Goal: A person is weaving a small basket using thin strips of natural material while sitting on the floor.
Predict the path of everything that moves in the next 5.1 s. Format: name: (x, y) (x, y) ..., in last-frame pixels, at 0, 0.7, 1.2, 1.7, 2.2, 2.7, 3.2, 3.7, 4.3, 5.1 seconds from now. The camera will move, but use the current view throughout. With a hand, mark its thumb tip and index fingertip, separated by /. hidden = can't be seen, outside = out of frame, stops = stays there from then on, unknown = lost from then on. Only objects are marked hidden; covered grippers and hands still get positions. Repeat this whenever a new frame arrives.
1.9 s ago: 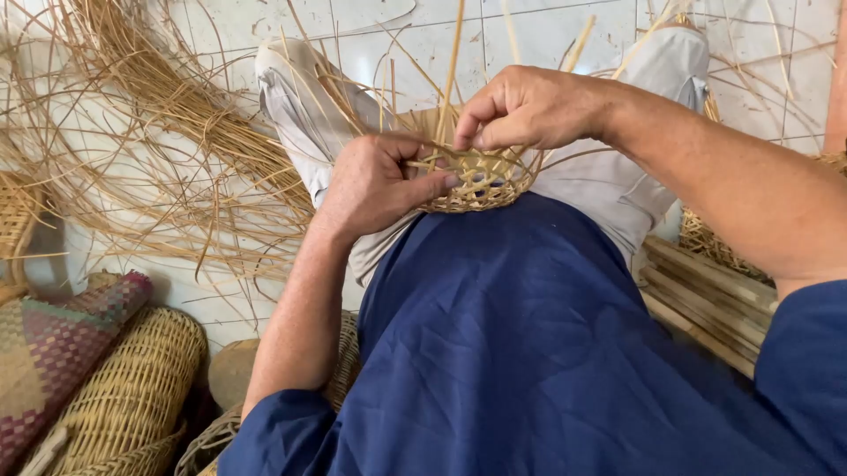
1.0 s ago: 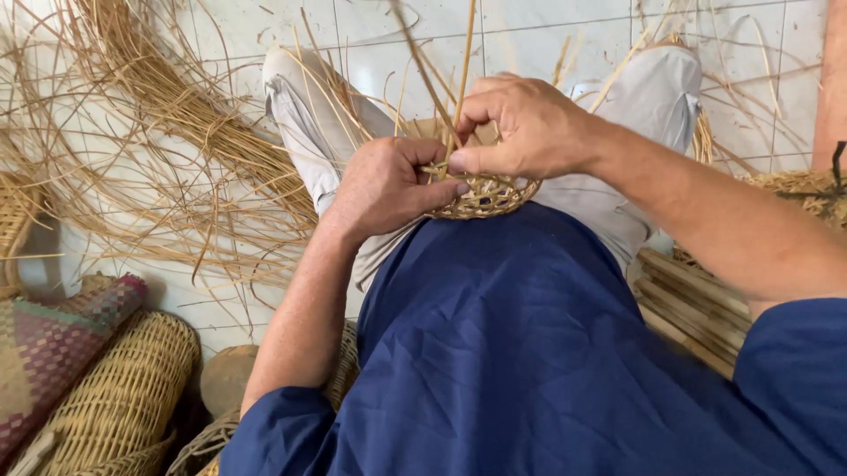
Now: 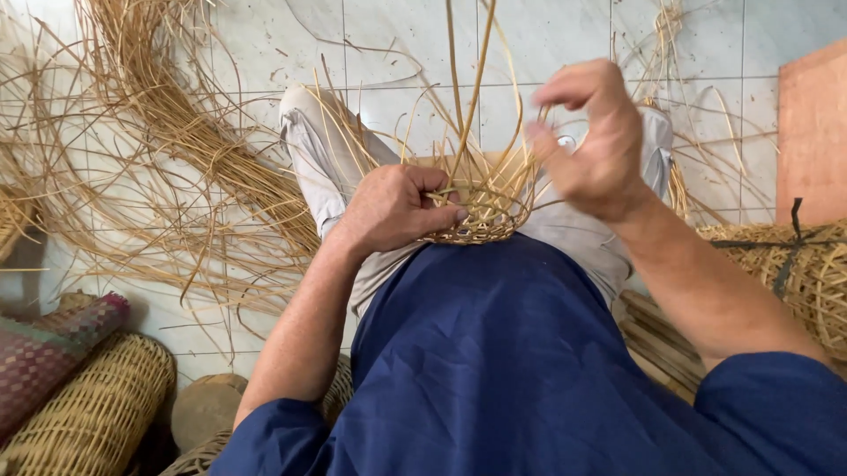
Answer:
small unfinished woven basket: (476, 209) (481, 214) (478, 211) (480, 216) (482, 216) (477, 205) (408, 135) (464, 213) (459, 205) (483, 207)
left hand: (461, 213)/(415, 209) (461, 219)/(442, 213) (460, 222)/(432, 174) (459, 226)/(432, 183) (463, 226)/(444, 176) (469, 209)/(419, 148) (437, 124)/(401, 74) (459, 203)/(448, 177) (463, 208)/(421, 168) (449, 195)/(451, 188)
right hand: (536, 124)/(545, 99) (473, 180)/(466, 189) (480, 174)/(457, 188) (483, 194)/(466, 201) (480, 193)/(463, 205) (476, 193)/(479, 194) (443, 110)/(431, 107) (470, 183)/(464, 196) (458, 198)/(491, 197) (463, 200)/(489, 202)

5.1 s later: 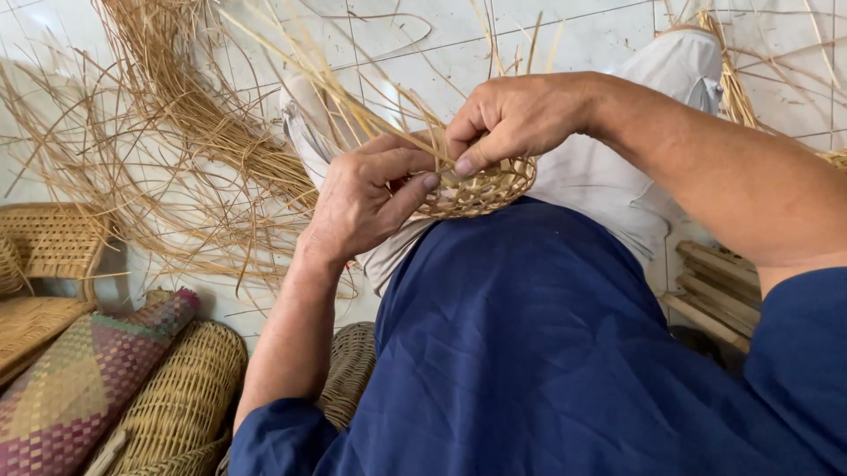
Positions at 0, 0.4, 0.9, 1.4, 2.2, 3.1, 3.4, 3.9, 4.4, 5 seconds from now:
left hand: (435, 176)/(438, 167) (432, 189)/(435, 187) (427, 179)/(433, 169) (430, 175)/(438, 165) (439, 173)/(442, 165) (446, 179)/(434, 176) (446, 181)/(439, 178) (441, 179)/(430, 178) (442, 180)/(431, 181) (438, 184)/(428, 186)
right hand: (457, 177)/(485, 176) (451, 181)/(466, 195) (446, 166)/(437, 170) (437, 113)/(443, 98) (431, 134)/(421, 131) (477, 143)/(472, 161) (467, 149)/(460, 168) (478, 154)/(467, 179) (476, 172)/(469, 191) (476, 184)/(479, 187)

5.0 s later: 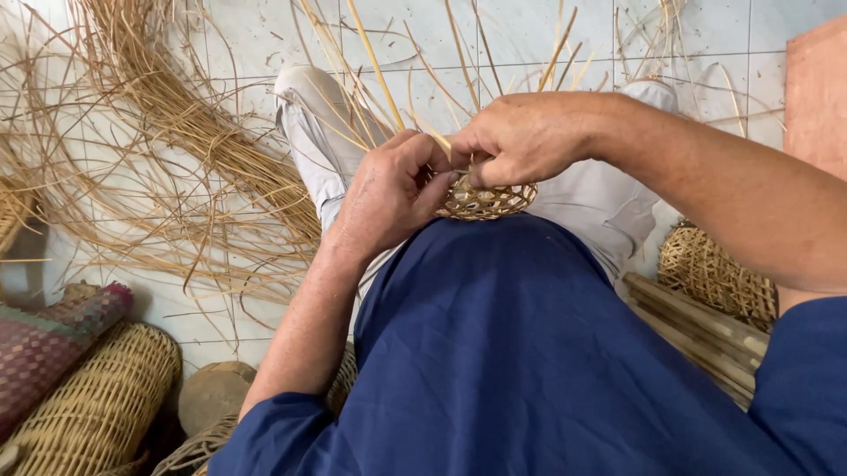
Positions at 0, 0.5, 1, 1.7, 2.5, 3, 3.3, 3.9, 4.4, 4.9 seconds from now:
left hand: (445, 178)/(437, 178) (431, 123)/(425, 131) (451, 159)/(435, 166) (462, 163)/(390, 113) unknown
right hand: (481, 182)/(482, 186) (472, 172)/(474, 185) (473, 181)/(478, 192) (471, 187)/(481, 190) (474, 196)/(485, 202) (485, 164)/(478, 175) (477, 173)/(488, 180) (470, 169)/(477, 175) (465, 173)/(475, 180) (473, 176)/(479, 180)

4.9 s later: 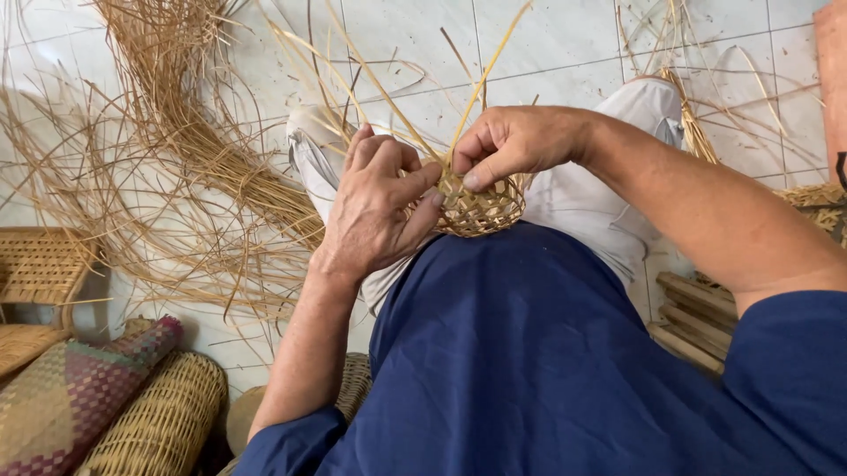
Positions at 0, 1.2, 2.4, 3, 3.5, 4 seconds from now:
left hand: (443, 193)/(437, 173) (450, 186)/(449, 179) (451, 184)/(446, 188) (445, 174)/(441, 182) (441, 173)/(439, 181) (442, 182)/(438, 183)
right hand: (463, 192)/(470, 195) (468, 190)/(467, 185) (437, 142)/(423, 129) (448, 138)/(452, 142) (459, 158)/(448, 142) (451, 160)/(471, 161)

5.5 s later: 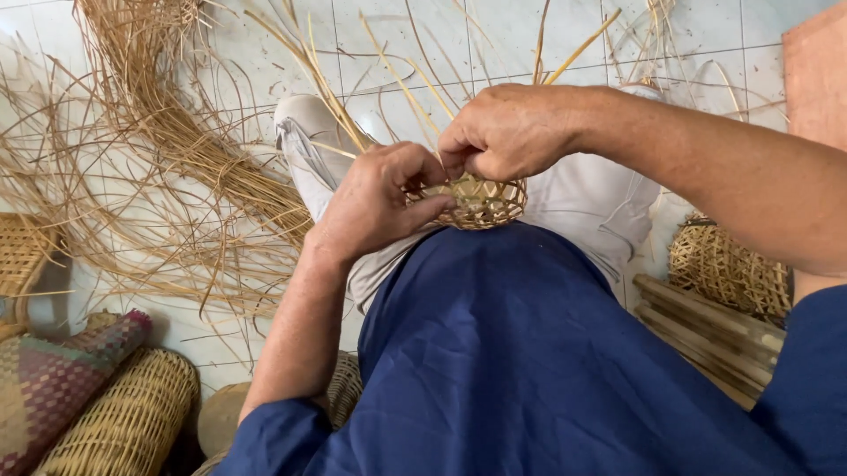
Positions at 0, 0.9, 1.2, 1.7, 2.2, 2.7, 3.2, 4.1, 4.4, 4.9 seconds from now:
small unfinished woven basket: (471, 198) (472, 202) (473, 207) (473, 207) (469, 205) (469, 201) (467, 205) (472, 211) (471, 211) (465, 214)
left hand: (452, 201)/(430, 189) (441, 209)/(438, 196) (437, 201)/(429, 191) (426, 198)/(422, 149) (403, 170)/(404, 168) (313, 189)/(316, 166) (259, 253)/(263, 235) (435, 195)/(409, 198) (436, 187)/(412, 191) (374, 143)/(378, 150)
right hand: (482, 163)/(459, 183) (463, 175)/(467, 194) (457, 185)/(463, 197) (454, 187)/(463, 204) (447, 186)/(447, 196) (462, 185)/(468, 197) (466, 188)/(455, 205) (461, 203)/(461, 211) (458, 196)/(459, 210) (454, 202)/(457, 211)

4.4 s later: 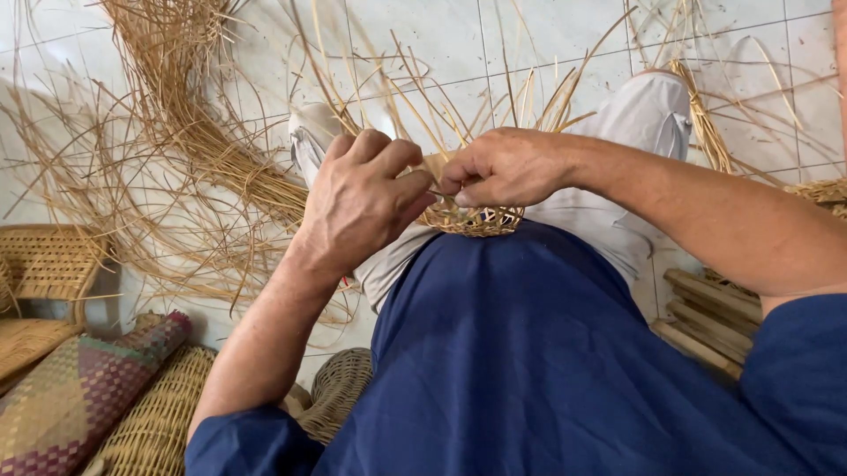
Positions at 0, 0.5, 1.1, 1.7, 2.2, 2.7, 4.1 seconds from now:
small unfinished woven basket: (471, 212) (467, 215) (470, 199) (482, 217) (484, 206) (487, 205) (490, 211)
left hand: (434, 189)/(410, 194) (373, 149)/(378, 155) (226, 216)/(213, 202) (445, 177)/(448, 165) (484, 220)/(459, 143) (475, 210)/(453, 175) (476, 196)/(472, 181)
right hand: (458, 196)/(461, 211) (455, 203)/(459, 211) (485, 181)/(505, 186) (497, 193)/(519, 196) (497, 172)/(514, 176) (497, 165)/(499, 177) (478, 190)/(497, 200)

